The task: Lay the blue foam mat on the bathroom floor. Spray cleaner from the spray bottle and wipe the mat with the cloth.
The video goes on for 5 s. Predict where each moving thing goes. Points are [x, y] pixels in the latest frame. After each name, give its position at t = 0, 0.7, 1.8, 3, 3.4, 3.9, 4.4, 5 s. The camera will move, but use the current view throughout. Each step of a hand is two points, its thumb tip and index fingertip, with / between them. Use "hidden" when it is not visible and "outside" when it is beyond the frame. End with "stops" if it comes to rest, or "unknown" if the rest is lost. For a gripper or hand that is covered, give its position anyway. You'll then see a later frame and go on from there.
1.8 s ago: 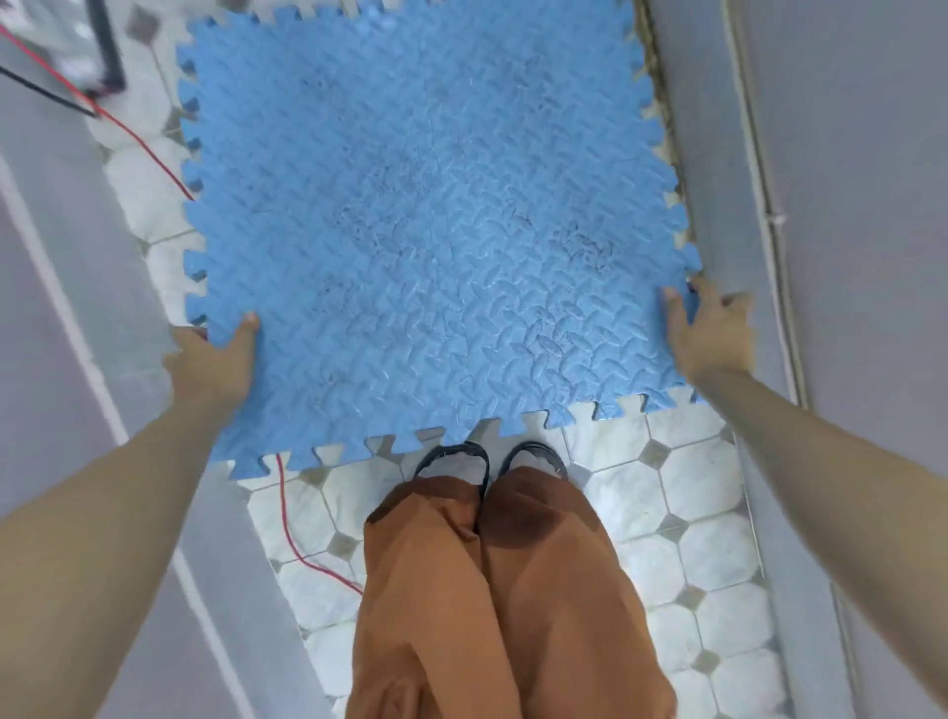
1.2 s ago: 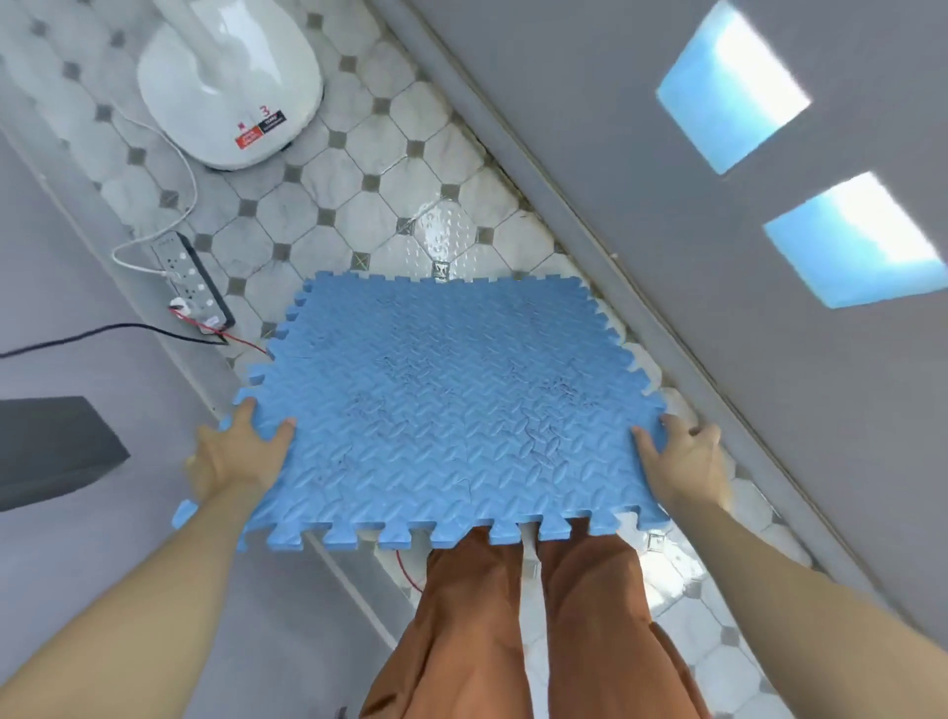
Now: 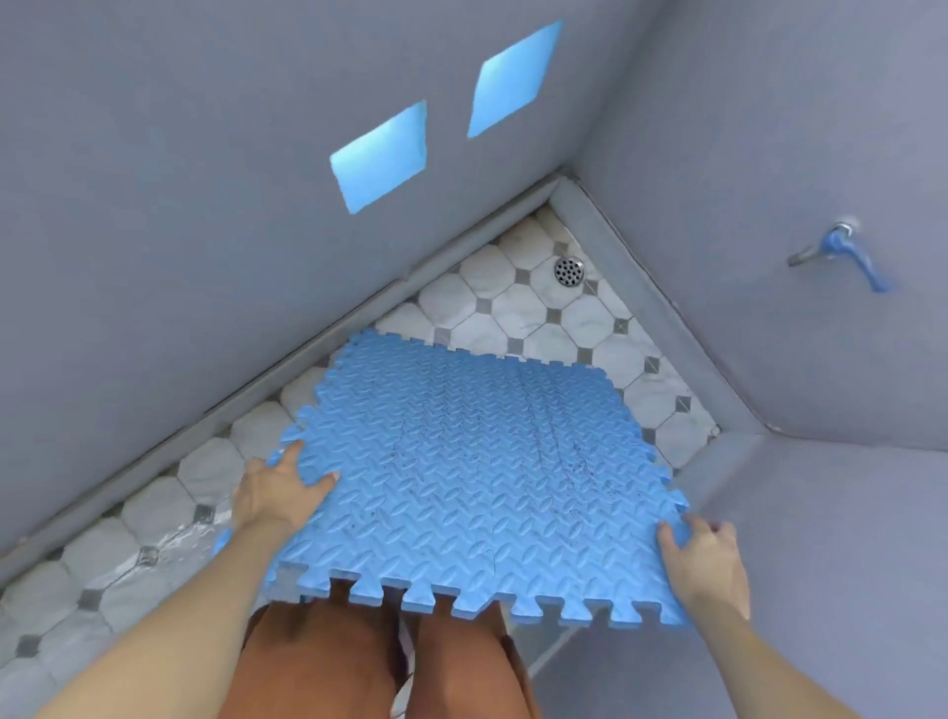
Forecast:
blue foam mat: [474, 457] [527, 399] [563, 394] stops
dark blue cloth: hidden hidden hidden outside outside outside [555, 284] [495, 345]
yellow spray bottle: hidden hidden hidden outside outside outside [588, 456] [557, 442]
left hand: [336, 469]/[298, 441] [436, 365]/[424, 329] [477, 382]/[486, 337] outside outside outside [534, 284]/[549, 267] [492, 371]/[508, 345]
right hand: [666, 524]/[684, 519] [613, 535]/[640, 535] [535, 494]/[577, 496] outside outside outside [623, 410]/[612, 419] [577, 379]/[573, 384]

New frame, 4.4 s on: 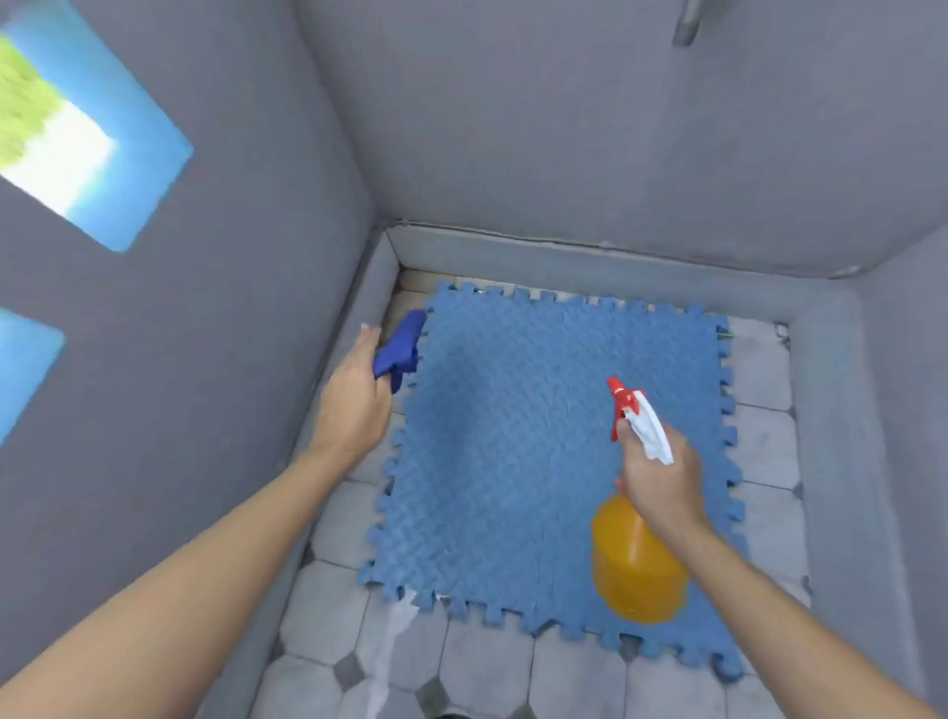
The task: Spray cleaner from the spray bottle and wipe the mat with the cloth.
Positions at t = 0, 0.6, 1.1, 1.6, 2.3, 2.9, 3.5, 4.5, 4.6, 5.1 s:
dark blue cloth: [400, 350] [435, 462] [434, 465] [433, 460] [429, 459] [430, 458] [436, 460] [429, 434] [435, 436] [546, 445]
yellow spray bottle: [640, 534] [603, 522] [597, 539] [573, 544] [632, 538] [657, 531] [673, 564] [628, 696] [647, 700] [712, 712]
left hand: [372, 371]/[379, 336] [457, 494]/[451, 450] [462, 495]/[453, 447] [461, 496]/[449, 457] [459, 492]/[446, 451] [459, 495]/[448, 451] [463, 496]/[453, 443] [454, 452]/[451, 421] [463, 454]/[462, 423] [576, 479]/[579, 440]
right hand: [625, 427]/[623, 450] [546, 428]/[549, 437] [535, 457]/[549, 477] [512, 474]/[538, 499] [621, 440]/[629, 466] [639, 443]/[649, 444] [634, 469]/[641, 474] [534, 608]/[564, 621] [564, 593]/[586, 610] [694, 592]/[704, 579]

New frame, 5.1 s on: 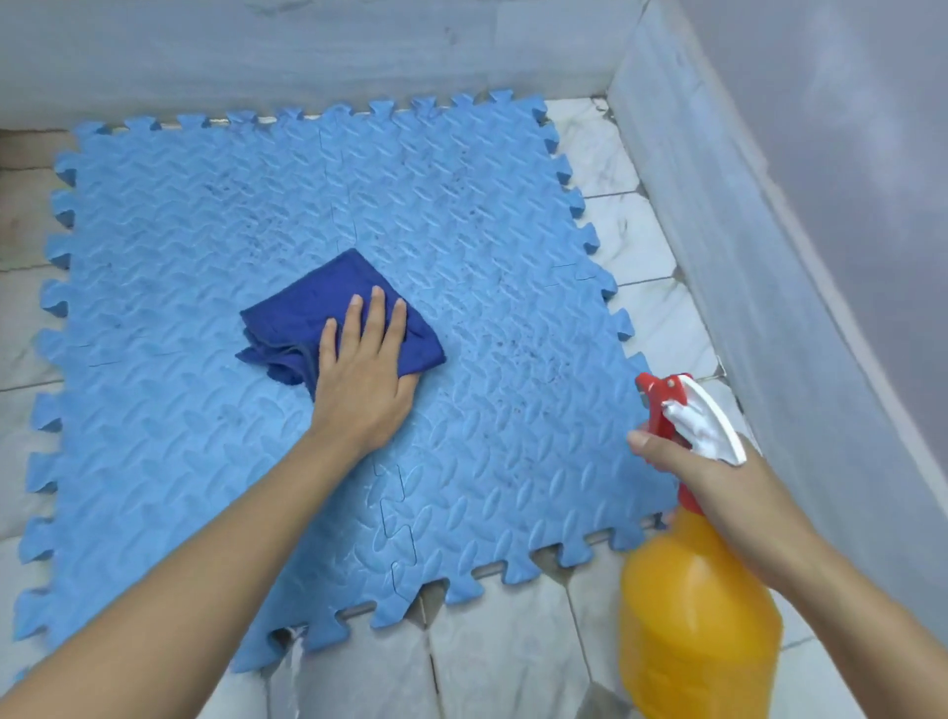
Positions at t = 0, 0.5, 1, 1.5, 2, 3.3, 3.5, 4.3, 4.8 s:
dark blue cloth: [341, 323] [346, 326] [348, 346] [348, 346] [348, 346] [352, 334] [350, 323] [283, 271] [139, 208]
yellow spray bottle: [698, 593] outside [673, 631] [805, 670] [869, 630] [782, 554] [782, 554] hidden hidden
left hand: [408, 360]/[396, 303] [433, 367]/[397, 312] [501, 427]/[480, 340] [678, 492]/[665, 387] [675, 504]/[662, 401] [412, 320]/[376, 275] [414, 336]/[374, 283] [358, 283]/[325, 229] [176, 178]/[153, 151]
right hand: [624, 429]/[628, 405] [687, 607]/[696, 619] [651, 479]/[677, 510] [903, 594]/[900, 570] outside [493, 404]/[519, 335] [476, 371]/[498, 318] [459, 284]/[475, 258] [459, 282]/[477, 255]

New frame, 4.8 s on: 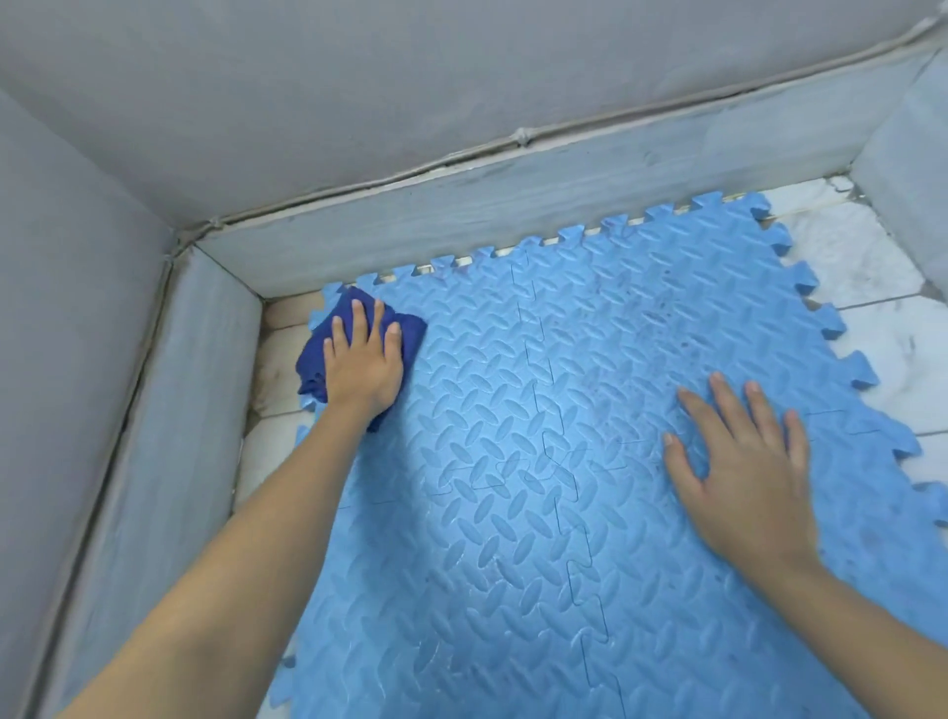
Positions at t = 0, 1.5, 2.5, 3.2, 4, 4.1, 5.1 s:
dark blue cloth: [360, 351] [383, 335] [640, 357] [692, 380] [706, 483] [705, 473] [784, 521]
left hand: [391, 331]/[374, 305] [431, 311]/[406, 291] [697, 357]/[696, 308] [762, 404]/[761, 347] [795, 540]/[782, 464] [787, 521]/[775, 450] [905, 595]/[877, 510]
right hand: [677, 440]/[693, 397] [692, 442]/[692, 403] [816, 435]/[826, 382] [870, 444]/[835, 384] [868, 447]/[833, 383] [865, 449]/[835, 383] outside/[944, 484]

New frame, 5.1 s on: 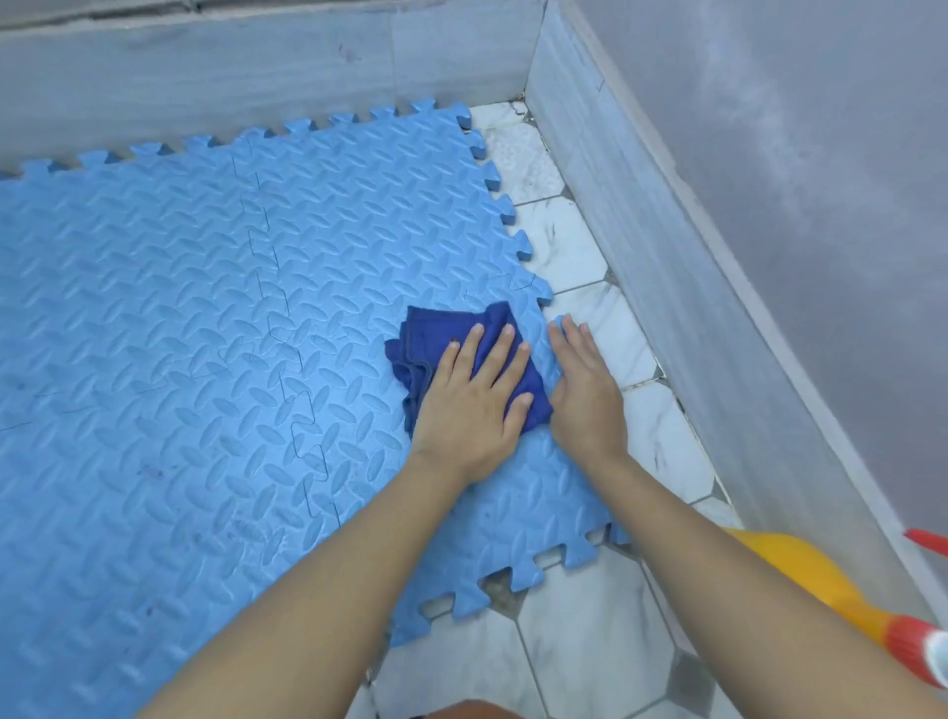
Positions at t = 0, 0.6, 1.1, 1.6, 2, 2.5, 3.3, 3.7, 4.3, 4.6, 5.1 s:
dark blue cloth: [464, 366] [466, 350] [424, 379] [515, 456] [287, 442] [20, 627] [89, 482] [159, 392] outside stops
left hand: [522, 394]/[517, 345] [524, 358]/[508, 315] [485, 365]/[464, 323] [573, 500]/[562, 460] [342, 414]/[316, 368] [53, 572]/outside [164, 421]/[110, 393] [249, 375]/[229, 323] outside unknown
right hand: [579, 378]/[557, 322] [577, 362]/[555, 324] [547, 357]/[547, 320] [540, 346]/[546, 318] [548, 376]/[559, 325] [318, 429]/[318, 372] [326, 384]/[330, 347] [344, 339]/[355, 288] outside unknown

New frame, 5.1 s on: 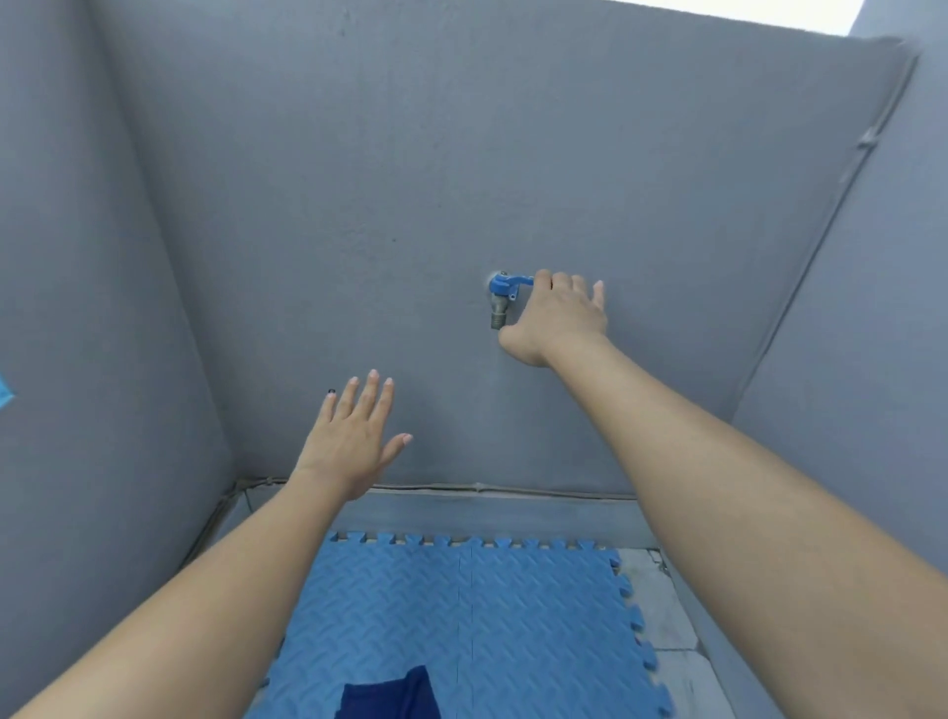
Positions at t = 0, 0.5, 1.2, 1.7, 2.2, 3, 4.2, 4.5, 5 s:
dark blue cloth: [388, 700] [388, 700] [388, 700] outside [527, 606] [492, 643] outside outside outside
left hand: [406, 431]/[386, 376] [431, 444]/[412, 389] [383, 460]/[362, 402] outside [560, 625]/[550, 582] [509, 665]/[516, 624] outside outside outside
right hand: [509, 323]/[547, 279] [508, 338]/[550, 271] [539, 347]/[552, 255] [575, 708]/[595, 657] outside/[596, 679] outside/[607, 688] outside/[613, 686] outside/[616, 688] outside

